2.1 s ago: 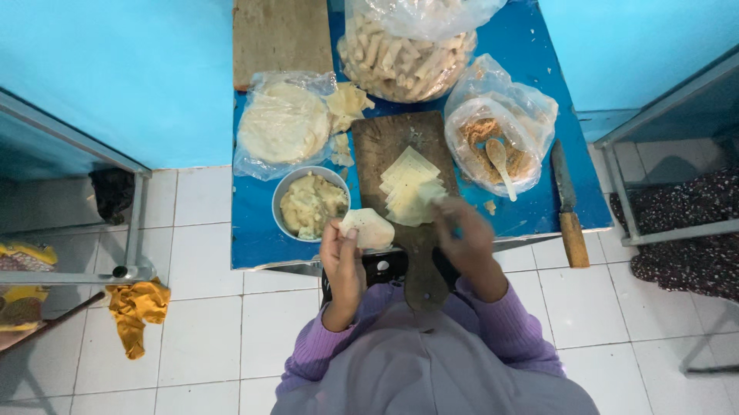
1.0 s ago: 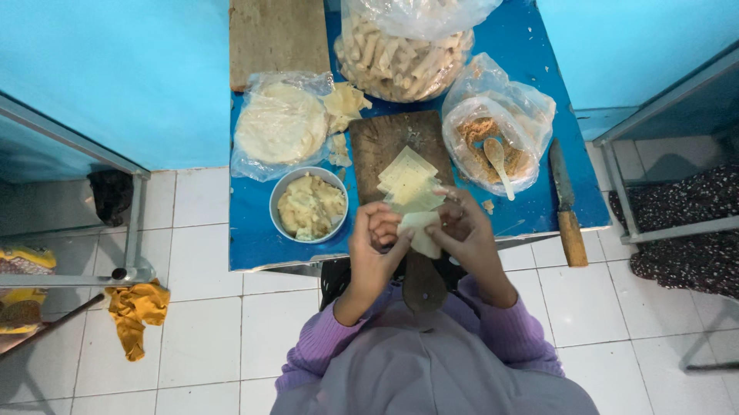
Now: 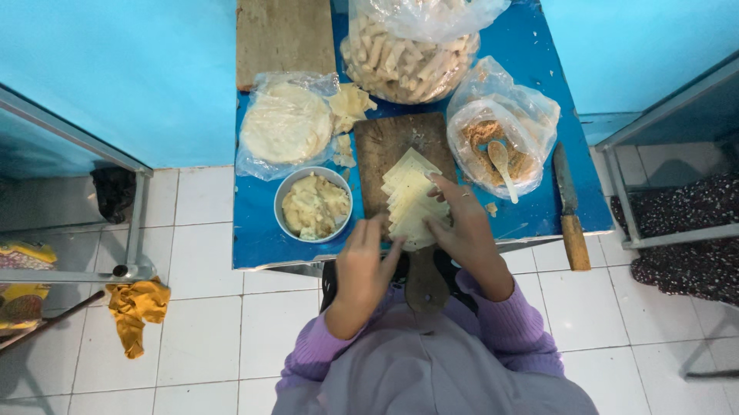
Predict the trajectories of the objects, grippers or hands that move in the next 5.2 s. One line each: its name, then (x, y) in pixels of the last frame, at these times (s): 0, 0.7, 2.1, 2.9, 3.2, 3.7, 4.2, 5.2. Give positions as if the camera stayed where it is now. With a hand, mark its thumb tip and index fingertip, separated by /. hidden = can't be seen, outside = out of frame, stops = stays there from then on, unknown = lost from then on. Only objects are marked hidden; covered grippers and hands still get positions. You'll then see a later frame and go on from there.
white bowl of pale paste: (313, 204) (341, 210) (344, 212) (345, 212) (346, 213) (343, 210) (344, 210) (323, 207)
left hand: (399, 239)/(385, 219) (360, 235)/(324, 197) (362, 243)/(337, 201) (362, 240)/(338, 201) (364, 235)/(338, 200) (363, 237)/(330, 197) (364, 236)/(331, 197) (409, 240)/(411, 222)
right hand: (428, 221)/(431, 174) (394, 228)/(368, 213) (407, 240)/(365, 226) (400, 237)/(372, 223) (404, 242)/(376, 232) (404, 234)/(375, 230) (400, 229)/(382, 229) (432, 228)/(418, 208)

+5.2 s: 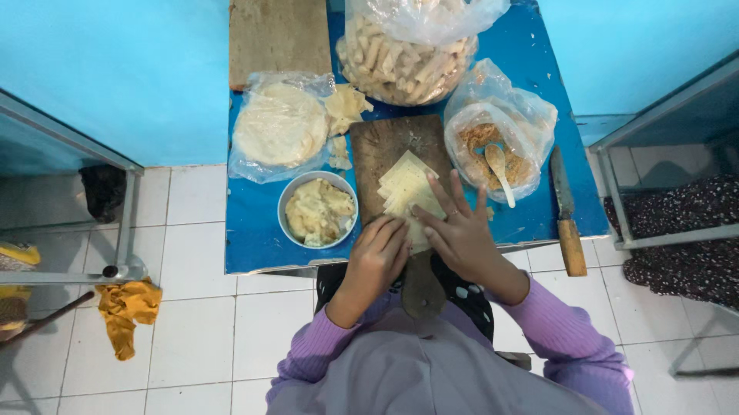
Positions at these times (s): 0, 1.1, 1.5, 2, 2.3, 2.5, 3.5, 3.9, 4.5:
right hand: (428, 231)/(414, 210) (425, 225)/(414, 202) (422, 212)/(414, 187) (418, 188)/(412, 170) (418, 175)/(412, 156) (423, 173)/(422, 149) (435, 223)/(421, 214) (426, 215)/(416, 195) (424, 183)/(416, 158)

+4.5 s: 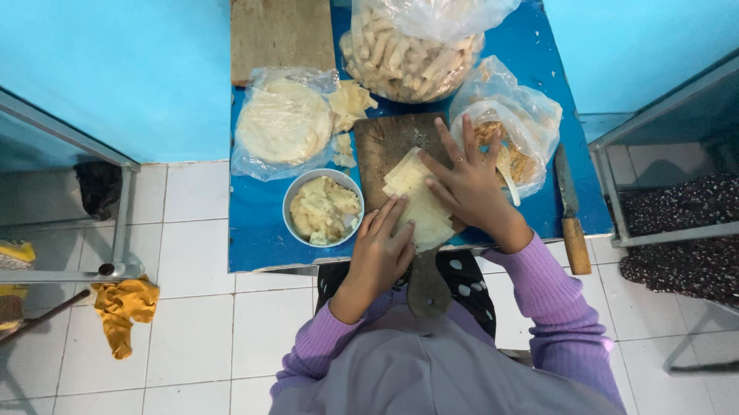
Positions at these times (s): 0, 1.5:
left hand: (409, 239)/(412, 225) (404, 230)/(396, 215)
right hand: (427, 180)/(419, 156) (467, 291)/(489, 222)

